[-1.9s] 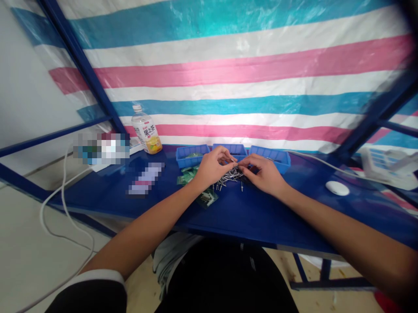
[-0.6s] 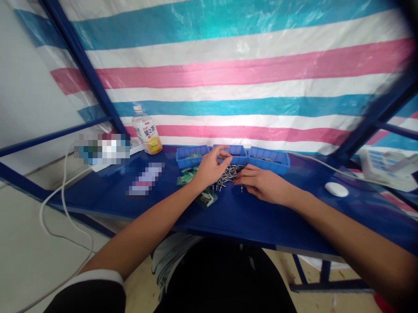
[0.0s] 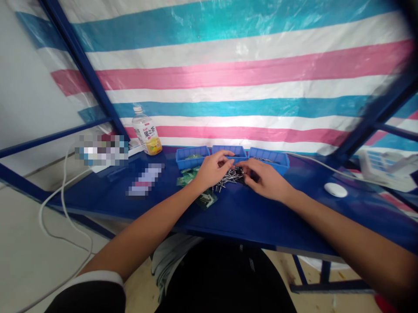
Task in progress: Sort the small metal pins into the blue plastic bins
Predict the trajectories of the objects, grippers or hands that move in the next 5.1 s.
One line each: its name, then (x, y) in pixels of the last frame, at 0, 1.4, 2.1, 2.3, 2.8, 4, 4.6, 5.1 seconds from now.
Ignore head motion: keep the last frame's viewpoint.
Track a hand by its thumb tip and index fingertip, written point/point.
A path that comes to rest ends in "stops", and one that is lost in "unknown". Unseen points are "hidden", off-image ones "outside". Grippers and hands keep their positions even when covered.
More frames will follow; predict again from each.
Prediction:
small metal pin: hidden (238, 167) (252, 159) hidden hidden hidden hidden hidden
left hand: (234, 161)/(236, 155) (238, 168)/(233, 162) (234, 160)/(233, 151) (233, 160)/(233, 151) (234, 161)/(233, 152) (238, 170)/(243, 170) (241, 172)/(242, 152) (240, 170)/(246, 165)
right hand: (246, 178)/(235, 169) (242, 171)/(241, 170) (251, 157)/(252, 167) (247, 172)/(244, 170) (243, 180)/(239, 172) (245, 172)/(243, 171) (245, 176)/(243, 169) (243, 170)/(244, 169)

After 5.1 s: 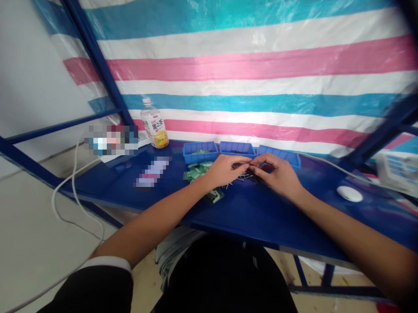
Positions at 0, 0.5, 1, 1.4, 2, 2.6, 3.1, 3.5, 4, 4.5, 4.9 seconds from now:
small metal pin: (250, 165) (244, 163) (246, 164) (247, 165) (245, 162) (247, 162) (243, 163) (246, 163) (249, 162) (252, 150) hidden
left hand: (248, 166)/(254, 163) (242, 165)/(243, 163) (245, 166)/(245, 162) (245, 166)/(246, 161) (243, 164)/(248, 159) (244, 163)/(248, 159) (242, 169)/(242, 161) (244, 165)/(243, 151) (241, 166)/(244, 154) (242, 175)/(243, 168) (233, 164)/(242, 154)
right hand: (251, 167)/(252, 166) (251, 168)/(249, 164) (252, 166)/(250, 167) (248, 170)/(250, 168) (248, 166)/(245, 163) (249, 165)/(247, 163) (246, 167)/(243, 162) (249, 165)/(247, 165) (250, 162)/(248, 164) (250, 151)/(254, 162) (241, 178)/(236, 173)

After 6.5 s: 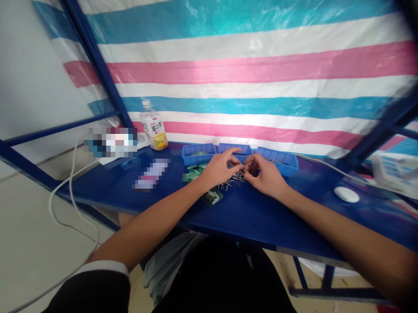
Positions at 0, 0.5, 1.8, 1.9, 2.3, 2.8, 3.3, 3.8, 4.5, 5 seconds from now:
small metal pin: (244, 166) (242, 163) (242, 167) (242, 167) (247, 167) (249, 165) (246, 166) (244, 167) (263, 154) hidden
left hand: (242, 166)/(244, 152) (239, 164)/(247, 158) (242, 170)/(243, 164) (242, 169)/(243, 164) (244, 170)/(251, 155) (246, 167)/(254, 162) (244, 168)/(241, 164) (243, 167)/(247, 158) (241, 170)/(243, 166) (239, 167)/(243, 165)
right hand: (245, 172)/(245, 165) (246, 164)/(245, 163) (250, 170)/(248, 169) (250, 171)/(248, 169) (250, 174)/(247, 163) (250, 168)/(251, 166) (249, 167)/(248, 159) (246, 171)/(245, 172) (260, 154)/(259, 164) (250, 175)/(246, 172)

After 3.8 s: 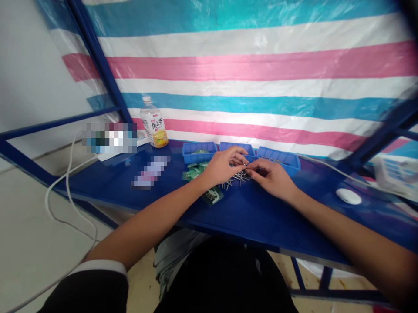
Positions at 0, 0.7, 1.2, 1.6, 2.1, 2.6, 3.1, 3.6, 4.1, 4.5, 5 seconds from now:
small metal pin: (246, 167) (265, 154) hidden hidden hidden hidden hidden hidden hidden hidden hidden
left hand: (245, 167)/(249, 157) (242, 169)/(245, 165) (241, 167)/(244, 164) (241, 168)/(244, 165) (243, 170)/(247, 167) (246, 171)/(250, 157) (248, 172)/(251, 149) (245, 166)/(250, 152) (243, 165)/(252, 161) (246, 164)/(254, 160) (244, 167)/(244, 162)
right hand: (248, 171)/(246, 172) (262, 154)/(261, 164) (251, 175)/(247, 172) (254, 174)/(250, 174) (255, 174)/(246, 173) (252, 169)/(251, 161) (251, 163)/(257, 154) (249, 169)/(249, 162) (255, 168)/(252, 165) (249, 168)/(248, 166) (250, 166)/(249, 160)

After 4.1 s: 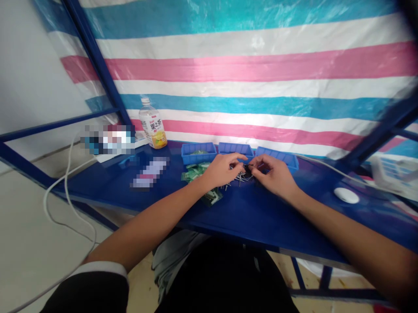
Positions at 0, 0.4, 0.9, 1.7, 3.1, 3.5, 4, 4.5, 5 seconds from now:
small metal pin: (248, 166) (247, 164) (245, 165) (253, 158) hidden hidden hidden hidden hidden
left hand: (241, 166)/(250, 162) (244, 165)/(252, 160) (242, 167)/(243, 162) (241, 164)/(243, 162) (236, 165)/(243, 155) (240, 167)/(245, 160) (241, 165)/(246, 157) (243, 167)/(249, 159) (244, 166)/(247, 165)
right hand: (253, 168)/(250, 165) (248, 169)/(246, 166) (248, 166)/(248, 161) (253, 159)/(253, 163) (244, 177)/(237, 180) (248, 166)/(244, 160) (248, 164)/(247, 157) (248, 163)/(248, 158) (246, 171)/(245, 162)

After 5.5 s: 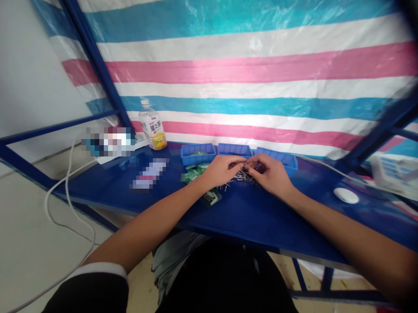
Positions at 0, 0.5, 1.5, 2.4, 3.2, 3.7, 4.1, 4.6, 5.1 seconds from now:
small metal pin: (246, 164) (242, 165) (259, 157) hidden hidden hidden hidden hidden hidden
left hand: (243, 166)/(251, 163) (244, 169)/(236, 161) (239, 159)/(238, 144) (238, 159)/(240, 148) (241, 167)/(246, 155) (237, 162)/(244, 157) (239, 163)/(245, 156) (239, 164)/(244, 158) (238, 168)/(247, 164)
right hand: (248, 167)/(247, 165) (246, 167)/(245, 159) (260, 152)/(257, 161) (251, 174)/(244, 172) (253, 168)/(249, 161) (246, 179)/(241, 176) (244, 188)/(238, 185) (248, 187)/(237, 189) (250, 176)/(248, 171)

